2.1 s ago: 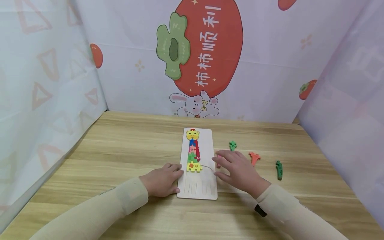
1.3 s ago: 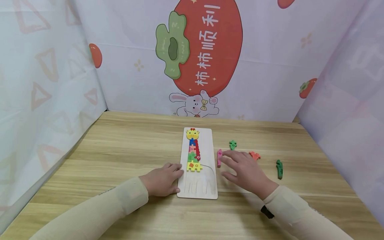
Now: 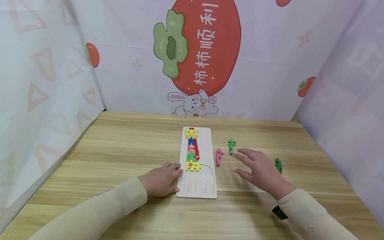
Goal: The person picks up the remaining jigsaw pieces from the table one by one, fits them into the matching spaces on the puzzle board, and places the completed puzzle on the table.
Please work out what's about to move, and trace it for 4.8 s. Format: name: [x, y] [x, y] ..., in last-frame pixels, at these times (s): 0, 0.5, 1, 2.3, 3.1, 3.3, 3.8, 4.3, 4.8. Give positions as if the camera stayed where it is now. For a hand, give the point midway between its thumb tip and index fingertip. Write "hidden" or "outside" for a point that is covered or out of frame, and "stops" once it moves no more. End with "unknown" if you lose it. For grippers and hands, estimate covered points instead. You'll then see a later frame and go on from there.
right hand: [235, 165] [241, 164] [249, 164] [258, 174] [261, 180] [261, 181] [263, 186] stops

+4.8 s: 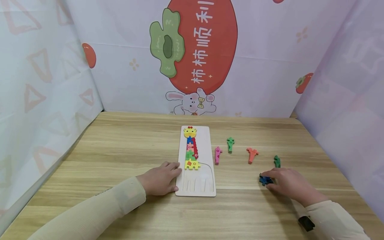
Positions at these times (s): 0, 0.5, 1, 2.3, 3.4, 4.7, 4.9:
dark blue jigsaw piece: [266, 180] [266, 179] [265, 178] [255, 165] [244, 158] [228, 159] [226, 159]
right hand: [265, 183] [266, 183] [265, 182] [259, 171] [248, 164] [231, 165] [229, 165]

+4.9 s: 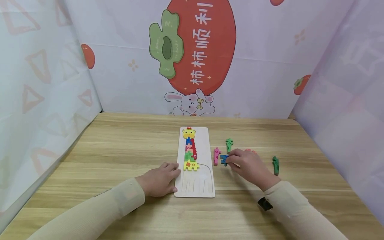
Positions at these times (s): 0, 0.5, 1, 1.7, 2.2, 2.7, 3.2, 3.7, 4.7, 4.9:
dark blue jigsaw piece: [225, 159] [221, 159] [217, 159] [213, 160] [211, 161] [208, 162] [206, 164] [204, 164] [202, 165] [201, 166]
right hand: [228, 166] [223, 165] [220, 166] [215, 167] [213, 167] [210, 169] [207, 170] [205, 171] [202, 171] [202, 172]

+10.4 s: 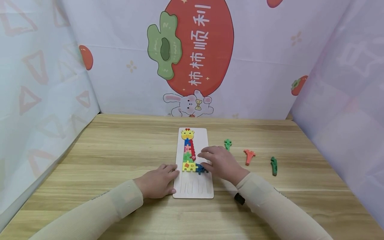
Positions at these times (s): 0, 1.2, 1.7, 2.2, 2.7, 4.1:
right hand: [199, 163] [205, 164] [207, 163] [210, 162] stops

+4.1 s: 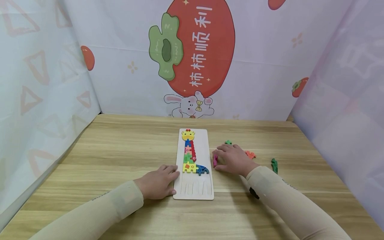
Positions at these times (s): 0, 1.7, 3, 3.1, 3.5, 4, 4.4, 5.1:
pink leg jigsaw piece: [215, 159] [216, 158] [216, 155] [217, 155] [217, 154] [218, 152] stops
right hand: [214, 163] [215, 164] [216, 162] [217, 161] [217, 160] [217, 158] stops

